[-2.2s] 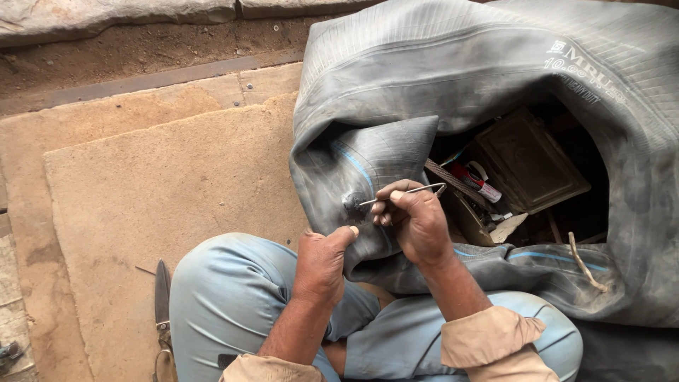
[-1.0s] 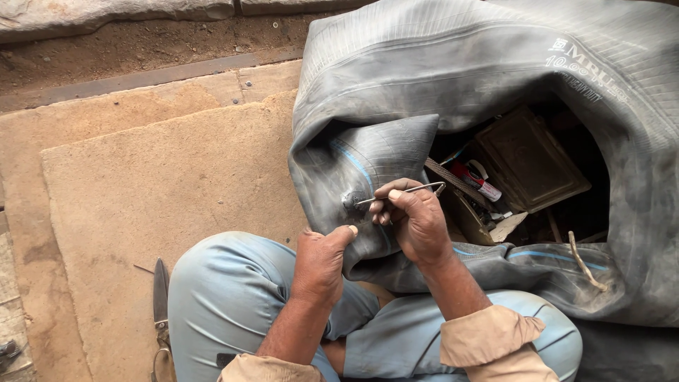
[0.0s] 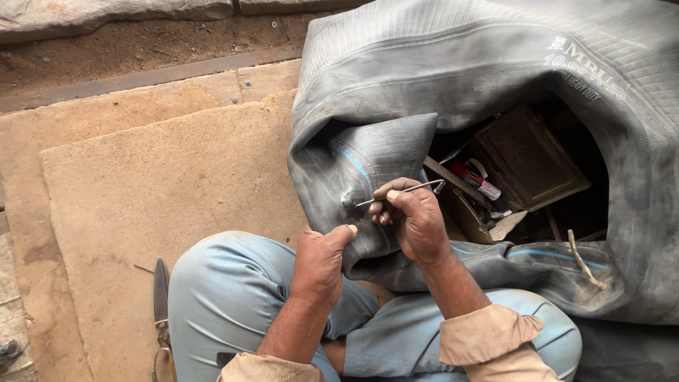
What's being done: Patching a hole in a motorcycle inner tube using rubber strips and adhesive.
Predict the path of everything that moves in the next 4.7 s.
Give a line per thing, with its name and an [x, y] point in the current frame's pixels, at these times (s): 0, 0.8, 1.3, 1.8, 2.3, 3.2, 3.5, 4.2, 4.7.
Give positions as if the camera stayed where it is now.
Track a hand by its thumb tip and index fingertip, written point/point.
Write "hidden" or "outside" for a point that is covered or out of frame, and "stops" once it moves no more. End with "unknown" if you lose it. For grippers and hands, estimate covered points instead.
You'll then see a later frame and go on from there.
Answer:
bent metal rod tool: [406, 191] [405, 190] [404, 193] [404, 192] [403, 192] [403, 192] [407, 189] [409, 191] [401, 243]
large gray rubber inner tube: [465, 92] [464, 93] [464, 92] [464, 92] [463, 92] [462, 92] [462, 90] [479, 89] [472, 93]
left hand: [354, 229]/[358, 214] [353, 230]/[357, 214] [353, 231]/[356, 214] [353, 231]/[356, 214] [351, 229]/[354, 213] [352, 230]/[356, 214] [350, 226]/[352, 207] [346, 220]/[350, 206] [308, 191]/[330, 183]
right hand: [394, 194]/[380, 194] [392, 193]/[378, 194] [390, 198]/[376, 197] [391, 196]/[377, 195] [391, 194]/[377, 193] [393, 194]/[379, 195] [400, 190]/[385, 188] [392, 195]/[382, 191] [379, 229]/[369, 218]

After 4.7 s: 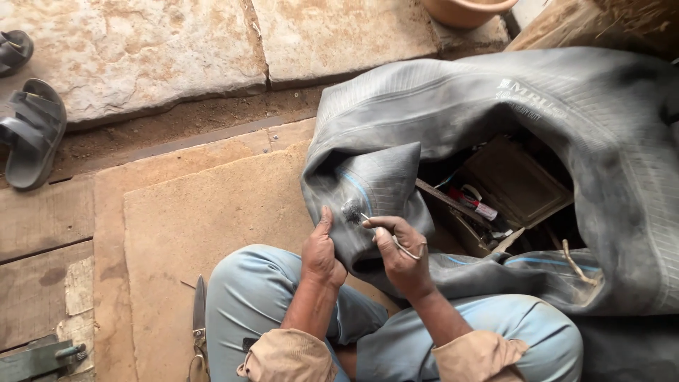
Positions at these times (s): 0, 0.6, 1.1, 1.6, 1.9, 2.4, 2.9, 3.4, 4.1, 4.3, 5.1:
bent metal rod tool: [397, 241] [379, 245] [379, 251] [384, 244] [381, 243] [380, 241] [385, 238] [383, 236] [381, 236] [380, 239] [385, 234]
right hand: [378, 230]/[370, 222] [366, 236]/[362, 227] [364, 238]/[359, 229] [370, 234]/[364, 224] [367, 233]/[360, 225] [368, 232]/[360, 225] [373, 229]/[364, 221] [367, 221]/[366, 219] stops

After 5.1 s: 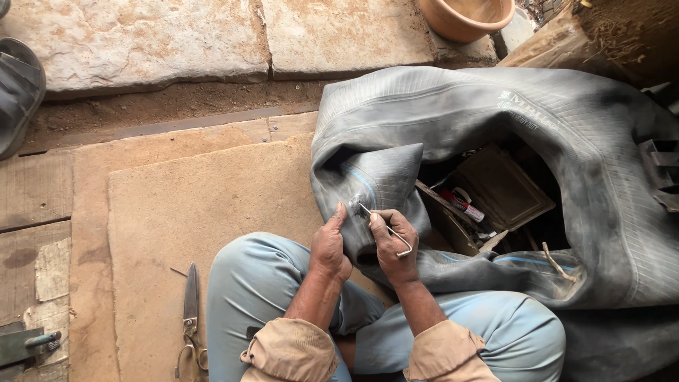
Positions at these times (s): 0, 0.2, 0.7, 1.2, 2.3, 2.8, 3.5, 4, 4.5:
bent metal rod tool: [389, 229] [398, 227] [398, 228] [421, 214] [400, 226] stops
left hand: [338, 203]/[354, 201] [336, 203]/[354, 203] [339, 202]/[353, 201] [360, 228]/[365, 222] [366, 231]/[370, 230] stops
right hand: [374, 216]/[369, 217] [383, 215]/[377, 213] [383, 216]/[376, 217] [404, 205]/[396, 203] [382, 215]/[384, 212] stops

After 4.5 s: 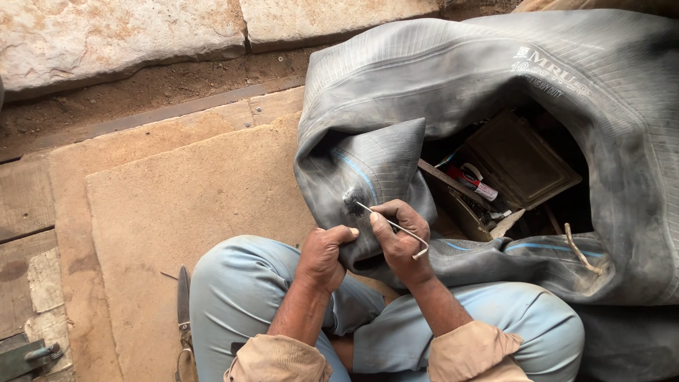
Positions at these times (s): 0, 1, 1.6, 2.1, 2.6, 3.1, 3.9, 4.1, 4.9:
bent metal rod tool: [398, 226] [394, 229] [403, 226] [419, 241] [430, 256] [486, 236] [404, 252] [392, 248] [382, 273]
small black rubber strip: [238, 348] [238, 348] [238, 348] [238, 348] [211, 344] [223, 334] [284, 285] [326, 271] [356, 255]
large gray rubber inner tube: [452, 97] [451, 94] [452, 97] [436, 103] stops
left hand: [352, 231]/[358, 228] [348, 230]/[355, 224] [348, 230]/[354, 223] [335, 232]/[313, 226] [227, 352]/[218, 345] [230, 347]/[214, 346] [286, 301]/[279, 298] [324, 289]/[316, 288] [351, 279]/[342, 271]
right hand: [373, 214]/[370, 212] [368, 215]/[366, 214] [380, 211]/[376, 207] [390, 203]/[388, 204] [400, 212]/[399, 209] [449, 196]/[451, 188] [406, 261]/[415, 253] [396, 257]/[402, 244] [379, 255]/[372, 242]

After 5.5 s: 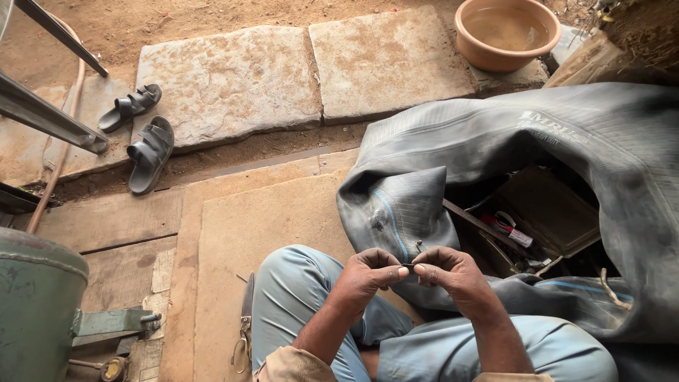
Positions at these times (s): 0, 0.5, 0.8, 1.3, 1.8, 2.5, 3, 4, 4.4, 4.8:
small black rubber strip: [410, 267] [425, 249] [426, 243] [425, 248] [428, 228] [389, 211] [399, 210] [414, 232] [412, 227] [409, 222]
left hand: [405, 271]/[398, 267] [352, 218]/[339, 222] [366, 209]/[375, 210] [371, 207]/[383, 211] [382, 229]/[391, 226] [369, 216]/[381, 215] [369, 211]/[380, 212] [383, 220]/[392, 222] [377, 212]/[387, 215] [378, 205]/[391, 210]
right hand: [418, 270]/[414, 265] [438, 252]/[434, 248] [440, 245]/[437, 245] [437, 252]/[434, 249] [439, 227]/[436, 223] [392, 207]/[386, 202] [404, 208]/[404, 200] [425, 234]/[420, 227] [422, 232]/[421, 226] [417, 227]/[423, 221]

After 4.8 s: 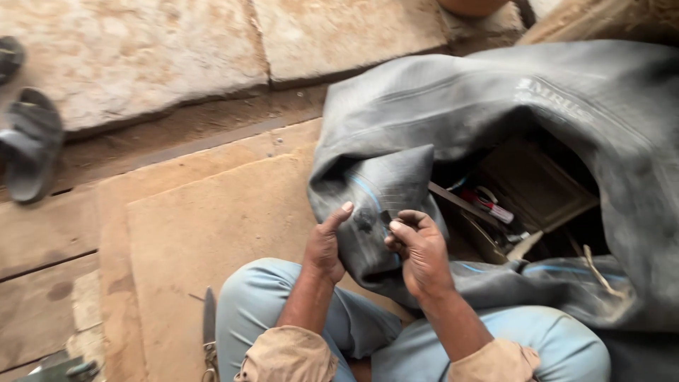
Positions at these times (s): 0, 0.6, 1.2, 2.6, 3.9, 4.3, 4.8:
small black rubber strip: [386, 218] [382, 219] [375, 220] [372, 223] [388, 219] [394, 217] [388, 218]
large gray rubber inner tube: [460, 122] [460, 116] [454, 122] [453, 126] [477, 119] stops
left hand: [349, 205]/[364, 205] [349, 205]/[363, 205] [342, 209]/[356, 207] [342, 211]/[355, 211] [367, 206]/[378, 208] stops
right hand: [396, 224]/[401, 214] [387, 221]/[396, 209] [387, 229]/[393, 215] [384, 231]/[391, 219] [396, 224]/[408, 214] [402, 223]/[415, 214] [396, 224]/[409, 213]

